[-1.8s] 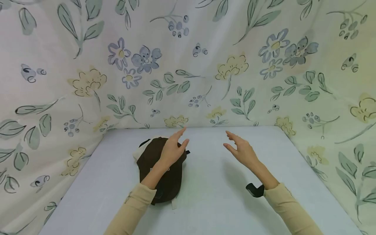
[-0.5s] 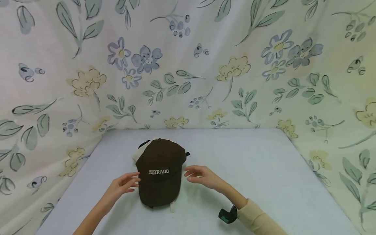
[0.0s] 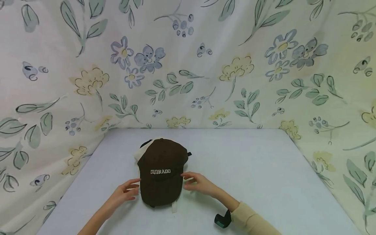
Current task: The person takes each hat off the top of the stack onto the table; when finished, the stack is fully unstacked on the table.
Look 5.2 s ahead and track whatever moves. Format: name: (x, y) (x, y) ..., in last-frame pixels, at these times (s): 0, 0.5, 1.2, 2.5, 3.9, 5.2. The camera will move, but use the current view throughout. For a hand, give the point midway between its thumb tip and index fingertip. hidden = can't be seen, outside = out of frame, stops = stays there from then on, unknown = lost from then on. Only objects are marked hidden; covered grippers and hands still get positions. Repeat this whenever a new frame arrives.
brown Colorado cap: (162, 172) (161, 171) (164, 169) (220, 135) (268, 146) (271, 155)
left hand: (139, 185) (140, 185) (144, 183) (201, 148) (252, 158) (258, 168)
right hand: (182, 183) (178, 183) (180, 180) (238, 147) (289, 158) (291, 169)

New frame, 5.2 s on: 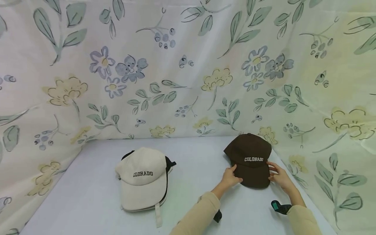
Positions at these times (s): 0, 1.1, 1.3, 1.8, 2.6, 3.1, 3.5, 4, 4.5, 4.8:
left hand: (240, 173) (233, 169) (225, 164) (207, 158) (163, 177) (131, 185) (118, 194) (118, 196) (121, 194) (121, 194)
right hand: (270, 172) (270, 171) (267, 166) (247, 159) (216, 167) (194, 174) (178, 186) (166, 188) (160, 189) (160, 189)

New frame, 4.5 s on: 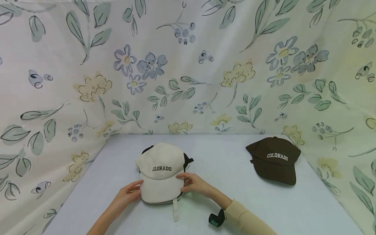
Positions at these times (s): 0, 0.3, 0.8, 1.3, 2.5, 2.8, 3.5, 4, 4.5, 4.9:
white Colorado cap: (161, 172) (161, 171) (161, 167) (166, 154) (212, 139) (224, 146) (239, 148) (240, 149) (242, 152) (243, 153)
left hand: (141, 187) (141, 187) (142, 181) (145, 168) (191, 151) (204, 157) (220, 157) (223, 158) (224, 160) (226, 161)
right hand: (178, 185) (178, 185) (180, 177) (186, 164) (233, 152) (244, 158) (258, 160) (260, 160) (260, 162) (261, 164)

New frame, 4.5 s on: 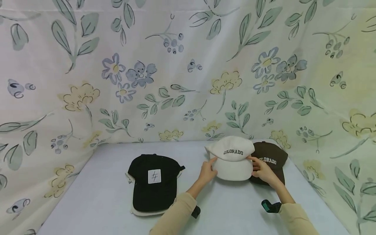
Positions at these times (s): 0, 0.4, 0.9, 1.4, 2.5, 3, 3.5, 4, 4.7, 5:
left hand: (216, 166) (218, 167) (217, 170) (216, 169) (180, 174) (160, 177) (131, 194) (128, 197) (133, 194) (136, 194)
right hand: (250, 166) (252, 168) (251, 172) (249, 169) (214, 167) (195, 174) (183, 186) (178, 192) (176, 192) (175, 190)

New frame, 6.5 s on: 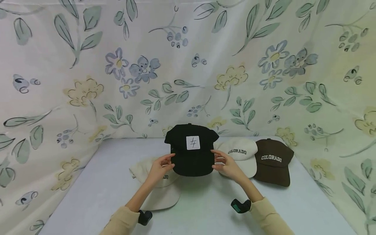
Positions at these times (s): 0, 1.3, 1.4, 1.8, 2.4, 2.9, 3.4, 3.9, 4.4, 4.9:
black cap with white label: (192, 149) (204, 155) (204, 156) (202, 157) stops
left hand: (173, 161) (188, 167) (188, 168) (187, 169) (186, 170) (187, 171) (184, 168) (167, 173) (144, 180) (130, 192)
right hand: (211, 159) (223, 166) (223, 167) (221, 167) (219, 168) (218, 170) (214, 169) (204, 171) (190, 177) (181, 188)

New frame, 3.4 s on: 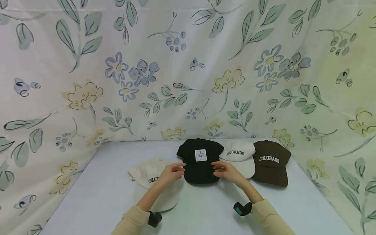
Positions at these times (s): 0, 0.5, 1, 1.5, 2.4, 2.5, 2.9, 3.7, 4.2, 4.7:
beige Colorado cap: (155, 183) (155, 183) (155, 183) (155, 183) (155, 182) (155, 182) (154, 181) (154, 180) (151, 181) (152, 170)
left hand: (183, 170) (166, 175) (143, 182) (130, 194) (131, 202) (131, 202) (132, 203) (130, 205) (129, 206) (131, 193)
right hand: (213, 170) (203, 173) (189, 178) (181, 189) (176, 193) (175, 193) (175, 191) (174, 192) (169, 193) (169, 181)

